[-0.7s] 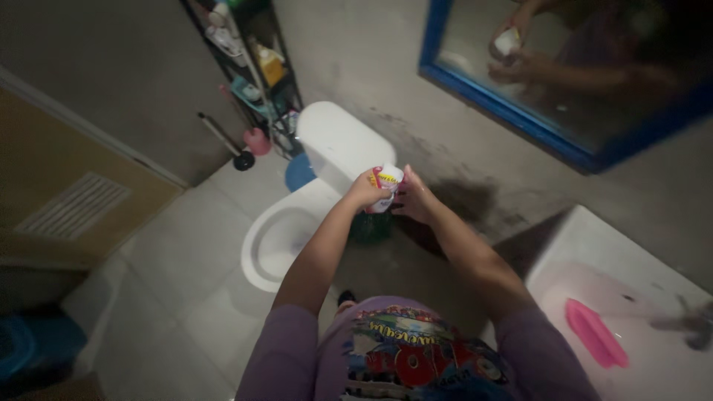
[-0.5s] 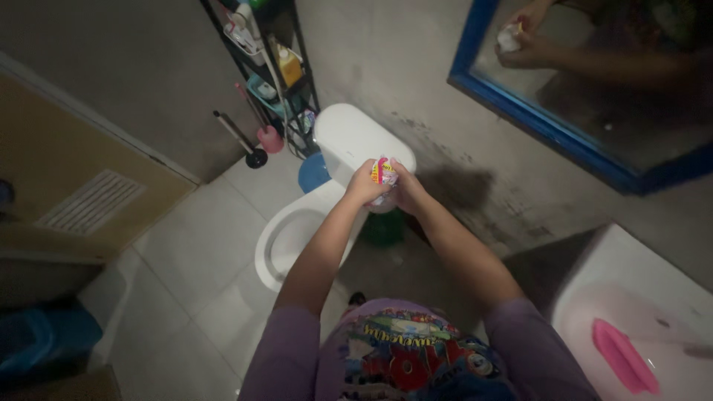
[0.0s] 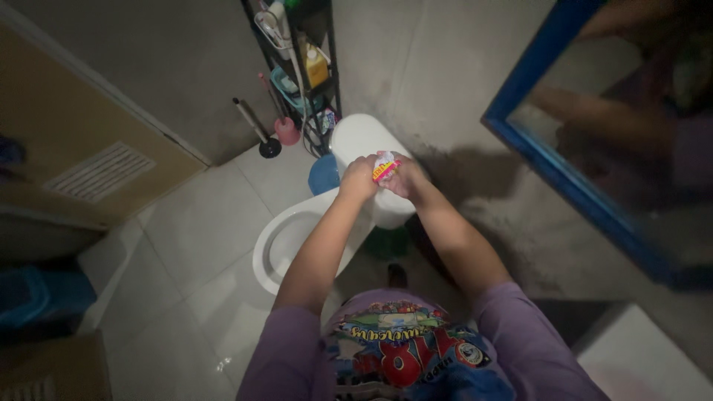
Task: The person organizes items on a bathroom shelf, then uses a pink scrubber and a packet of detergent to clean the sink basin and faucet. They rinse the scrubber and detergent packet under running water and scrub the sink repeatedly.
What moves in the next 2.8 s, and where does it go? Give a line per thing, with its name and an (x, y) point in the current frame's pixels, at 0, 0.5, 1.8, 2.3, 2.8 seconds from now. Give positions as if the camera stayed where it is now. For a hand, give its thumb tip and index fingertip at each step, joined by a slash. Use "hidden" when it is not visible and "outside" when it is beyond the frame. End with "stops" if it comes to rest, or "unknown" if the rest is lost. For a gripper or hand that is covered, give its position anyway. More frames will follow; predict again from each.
white and pink detergent packet: (385, 168) (390, 142) (326, 174) (327, 173) (350, 156)
left hand: (380, 178)/(378, 159) (373, 149)/(375, 133) (303, 168)/(321, 164) (302, 155)/(312, 155) (333, 128)/(336, 123)
right hand: (392, 154)/(379, 154) (387, 131)/(378, 131) (331, 171)/(318, 165) (326, 179)/(314, 170) (338, 163)/(330, 149)

